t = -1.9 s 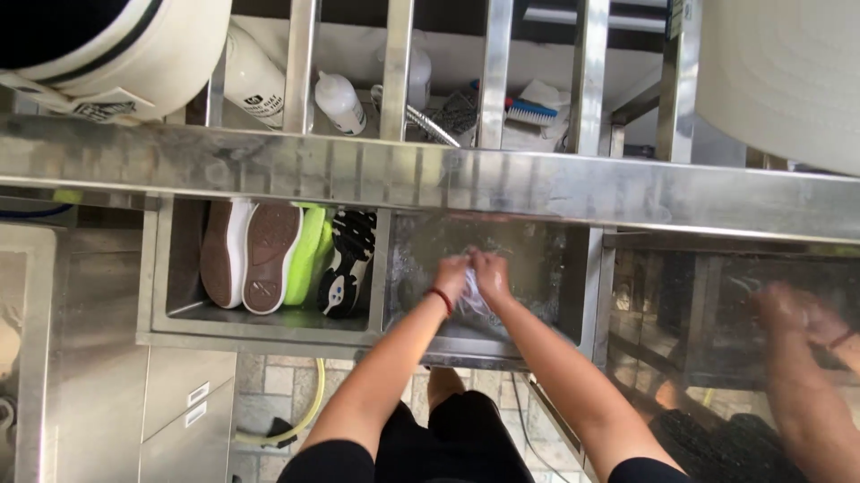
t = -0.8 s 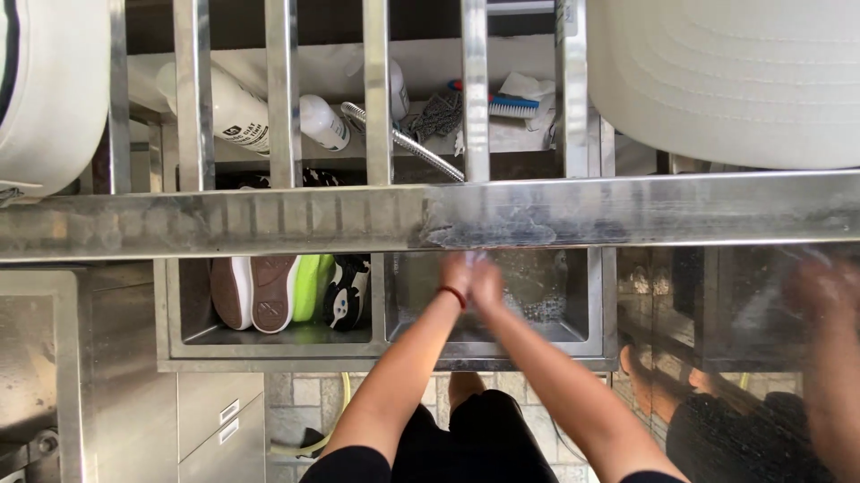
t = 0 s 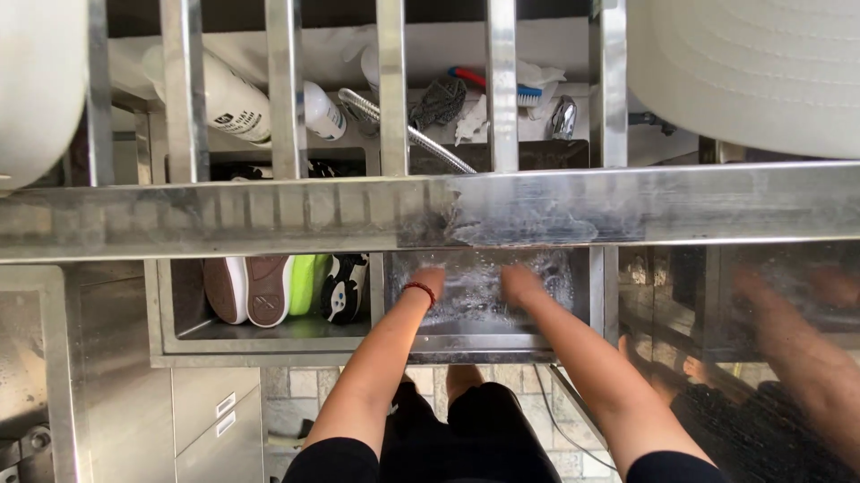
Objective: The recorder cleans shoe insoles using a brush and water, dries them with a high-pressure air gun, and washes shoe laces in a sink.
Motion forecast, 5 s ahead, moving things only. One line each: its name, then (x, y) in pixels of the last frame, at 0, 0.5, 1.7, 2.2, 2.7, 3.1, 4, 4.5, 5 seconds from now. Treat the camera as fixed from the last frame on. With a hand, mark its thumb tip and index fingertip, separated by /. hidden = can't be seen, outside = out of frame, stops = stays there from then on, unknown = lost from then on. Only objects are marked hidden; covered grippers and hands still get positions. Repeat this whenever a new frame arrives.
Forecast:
bunch of white shoelaces: (473, 283) hidden (466, 277) (477, 239) (482, 262) (472, 258) (466, 271) (457, 259) (464, 265)
left hand: (438, 286)/(438, 278) (462, 259)/(474, 255) (457, 257)/(455, 252) (477, 238)/(483, 236) (471, 240)/(480, 245) (468, 254)/(465, 248) (472, 254)/(477, 269) (451, 242)/(456, 248) (443, 273)/(440, 244)
right hand: (502, 291)/(505, 275) (471, 251)/(459, 253) (466, 258)/(464, 267) (480, 237)/(472, 244) (497, 244)/(483, 244) (477, 251)/(466, 256) (472, 256)/(470, 262) (461, 246)/(459, 260) (482, 259)/(494, 245)

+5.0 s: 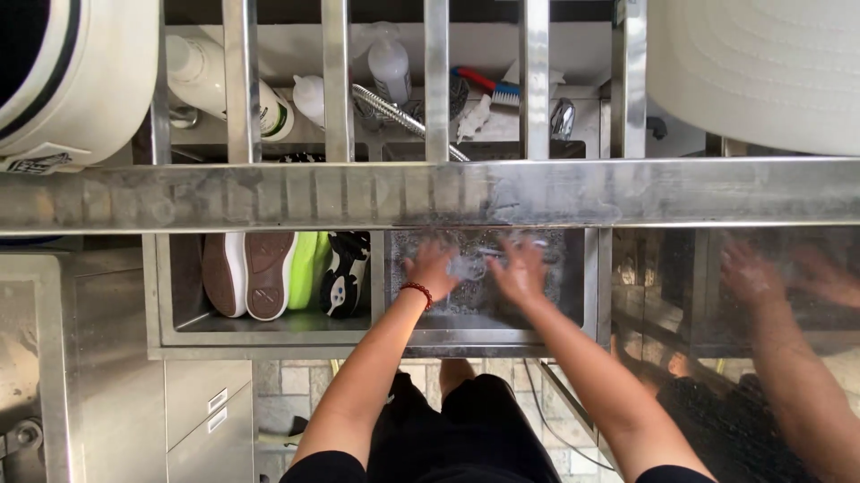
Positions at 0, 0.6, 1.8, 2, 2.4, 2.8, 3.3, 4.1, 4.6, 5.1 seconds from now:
bunch of white shoelaces: (473, 266) (454, 249) (481, 249) (485, 250) (471, 260) (463, 268) (461, 233) (477, 258) (478, 268) (469, 255)
left hand: (452, 273)/(449, 245) (451, 239)/(458, 250) (442, 279)/(441, 278) (454, 243)/(460, 247) (457, 240)/(464, 247) (451, 242)/(457, 239) (465, 233)/(467, 236) (464, 251)/(467, 249) (465, 282)/(468, 268) (466, 228)/(484, 234)
right hand: (491, 260)/(502, 246) (460, 241)/(454, 251) (514, 274)/(515, 269) (518, 254)/(517, 259) (490, 235)/(477, 243) (462, 249)/(457, 258) (474, 239)/(458, 243) (487, 238)/(493, 246) (478, 260)/(499, 241) (470, 239)/(460, 249)

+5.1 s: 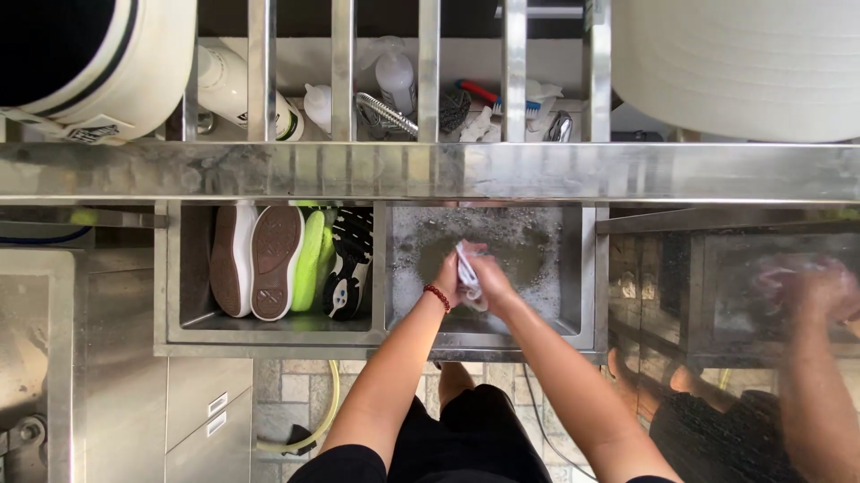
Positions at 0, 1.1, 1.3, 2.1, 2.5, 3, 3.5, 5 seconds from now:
bunch of white shoelaces: (468, 272) (473, 280) (479, 278) (480, 275) (470, 258) (449, 261) (461, 251) (483, 280)
left hand: (465, 245)/(483, 251) (448, 255)/(449, 257) (433, 264)/(425, 246) (467, 259)/(479, 255) (456, 251)/(474, 246) (444, 236)/(453, 242) (463, 254)/(453, 243) (473, 282)/(476, 248)
right hand: (468, 256)/(459, 266) (486, 268)/(489, 262) (507, 273)/(521, 239) (481, 257)/(479, 266) (465, 253)/(455, 256) (461, 275)/(461, 264) (472, 245)/(453, 249) (485, 272)/(504, 249)

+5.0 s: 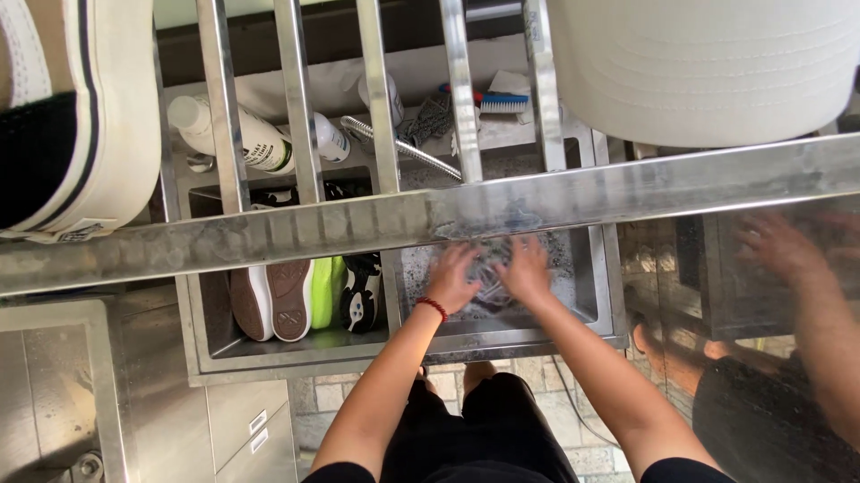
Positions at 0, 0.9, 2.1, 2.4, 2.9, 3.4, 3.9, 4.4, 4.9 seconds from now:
bunch of white shoelaces: (489, 278) (473, 266) (427, 282) (433, 280) (463, 272) (470, 290) (471, 268) (456, 270) (458, 257)
left hand: (478, 281)/(478, 247) (456, 248)/(465, 250) (405, 261)/(422, 257) (422, 260)/(430, 257) (448, 251)/(460, 255) (454, 296)/(463, 269) (447, 242)/(477, 245) (443, 240)/(455, 249) (461, 253)/(450, 238)
right hand: (491, 269)/(507, 243) (469, 279)/(467, 273) (443, 294)/(448, 287) (503, 305)/(502, 300) (477, 269)/(468, 261) (474, 291)/(476, 269) (472, 252)/(465, 265) (475, 265)/(465, 252) (466, 255)/(455, 241)

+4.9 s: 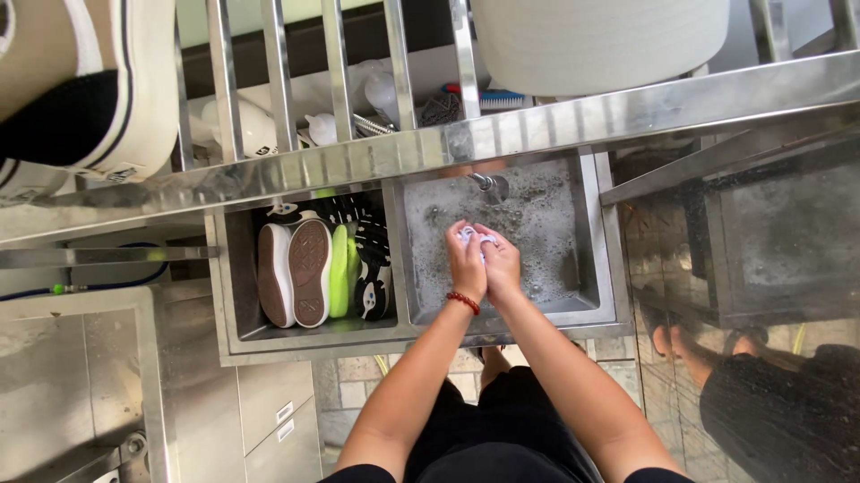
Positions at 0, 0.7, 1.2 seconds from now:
bunch of white shoelaces: (474, 239) (473, 237) (473, 218)
left hand: (476, 235)/(467, 221) (477, 230)/(489, 235) (476, 187)/(476, 201)
right hand: (482, 237)/(472, 225) (479, 229)/(473, 219) (558, 209)/(536, 200)

